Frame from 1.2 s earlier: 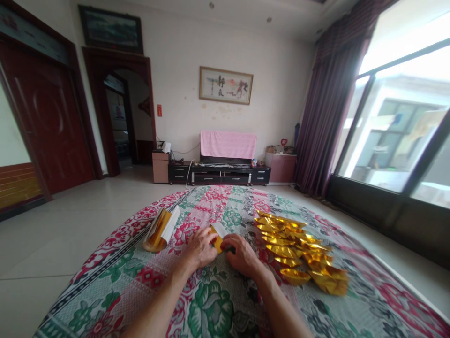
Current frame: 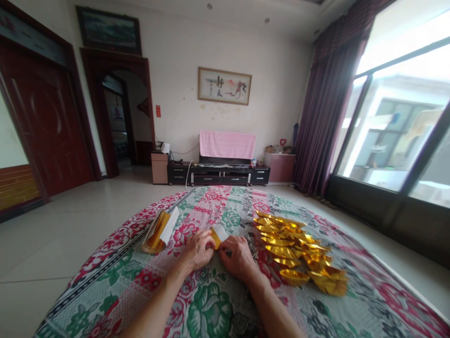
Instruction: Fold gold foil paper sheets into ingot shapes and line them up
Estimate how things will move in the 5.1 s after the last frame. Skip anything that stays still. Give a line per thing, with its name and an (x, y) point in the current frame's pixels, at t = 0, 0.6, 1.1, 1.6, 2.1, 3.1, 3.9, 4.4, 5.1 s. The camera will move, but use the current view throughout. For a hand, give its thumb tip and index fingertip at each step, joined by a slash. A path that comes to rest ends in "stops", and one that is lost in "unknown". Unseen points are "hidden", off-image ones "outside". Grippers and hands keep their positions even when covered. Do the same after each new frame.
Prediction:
left hand: (208, 249)/(214, 248) (214, 245)/(215, 248) (218, 244)/(214, 249) (216, 245)/(214, 249) (218, 245)/(214, 249) (221, 245)/(214, 248) (220, 244)/(214, 249) (219, 242)/(214, 248) (211, 239)/(211, 246)
right hand: (222, 251)/(218, 252) (228, 248)/(221, 244) (235, 249)/(225, 252) (234, 248)/(226, 253) (230, 247)/(228, 253) (230, 249)/(229, 254) (229, 247)/(229, 253) (229, 249)/(222, 247) (225, 245)/(222, 248)

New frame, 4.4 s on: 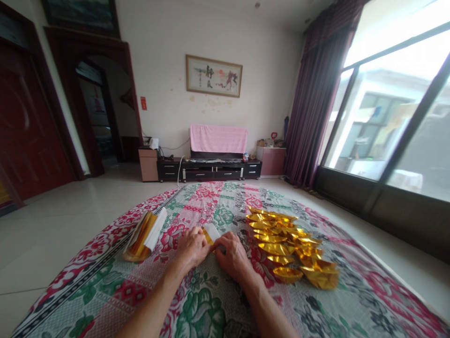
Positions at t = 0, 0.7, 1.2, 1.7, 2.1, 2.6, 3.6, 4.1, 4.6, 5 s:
left hand: (211, 243)/(205, 249) (202, 240)/(203, 247) (203, 244)/(203, 248) (204, 247)/(203, 249) (202, 246)/(204, 248) (202, 246)/(204, 248) (203, 243)/(207, 242) (204, 239)/(210, 234) (208, 243)/(212, 245) (205, 240)/(206, 245)
right hand: (221, 250)/(214, 248) (217, 246)/(213, 249) (214, 246)/(214, 249) (216, 246)/(214, 247) (218, 247)/(213, 247) (212, 248)/(214, 248) (221, 243)/(216, 238) (223, 242)/(221, 234) (222, 247)/(216, 241) (218, 253)/(213, 249)

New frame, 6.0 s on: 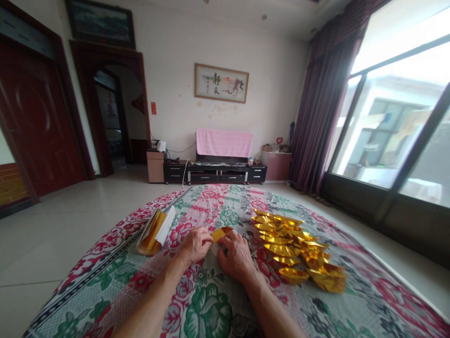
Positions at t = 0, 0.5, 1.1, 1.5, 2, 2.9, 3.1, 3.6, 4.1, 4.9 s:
right hand: (222, 250)/(219, 245) (219, 254)/(214, 247) (217, 247)/(214, 245) (221, 245)/(216, 244) (217, 244)/(216, 249) (220, 241)/(220, 246) stops

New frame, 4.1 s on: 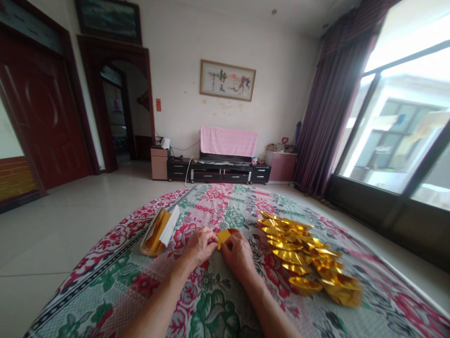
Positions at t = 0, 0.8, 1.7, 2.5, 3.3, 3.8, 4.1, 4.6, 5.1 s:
right hand: (226, 243)/(225, 248) (226, 244)/(224, 244) (224, 246)/(223, 246) (228, 244)/(223, 246) (229, 246)/(223, 246) (230, 247)/(224, 247) (239, 245)/(232, 236) (236, 245)/(233, 238) (235, 245)/(232, 241)

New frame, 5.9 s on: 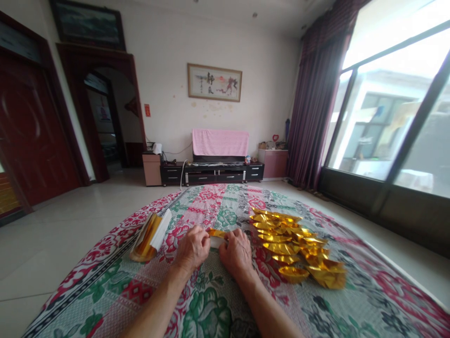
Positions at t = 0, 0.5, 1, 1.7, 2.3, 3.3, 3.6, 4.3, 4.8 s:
left hand: (207, 237)/(209, 239) (205, 238)/(209, 240) (205, 247)/(215, 243) (208, 241)/(216, 241) (210, 247)/(219, 240) (208, 247)/(219, 248) (209, 249)/(218, 250) (214, 244)/(216, 248) (214, 244)/(216, 247)
right hand: (227, 244)/(226, 240) (223, 246)/(219, 246) (227, 250)/(219, 248) (227, 253)/(219, 244) (227, 247)/(219, 242) (224, 244)/(222, 245) stops

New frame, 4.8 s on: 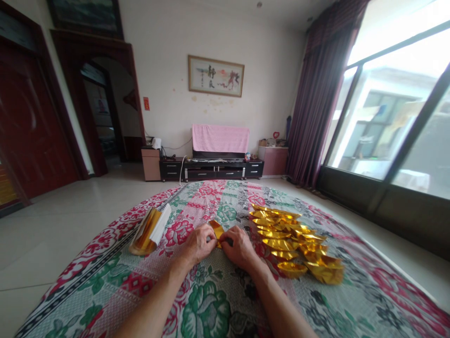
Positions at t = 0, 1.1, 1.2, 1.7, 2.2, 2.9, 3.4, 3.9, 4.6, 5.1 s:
left hand: (213, 239)/(216, 242) (214, 239)/(215, 217) (214, 239)/(215, 217) (214, 240)/(215, 216) (215, 239)/(216, 218) (215, 240)/(218, 226) stops

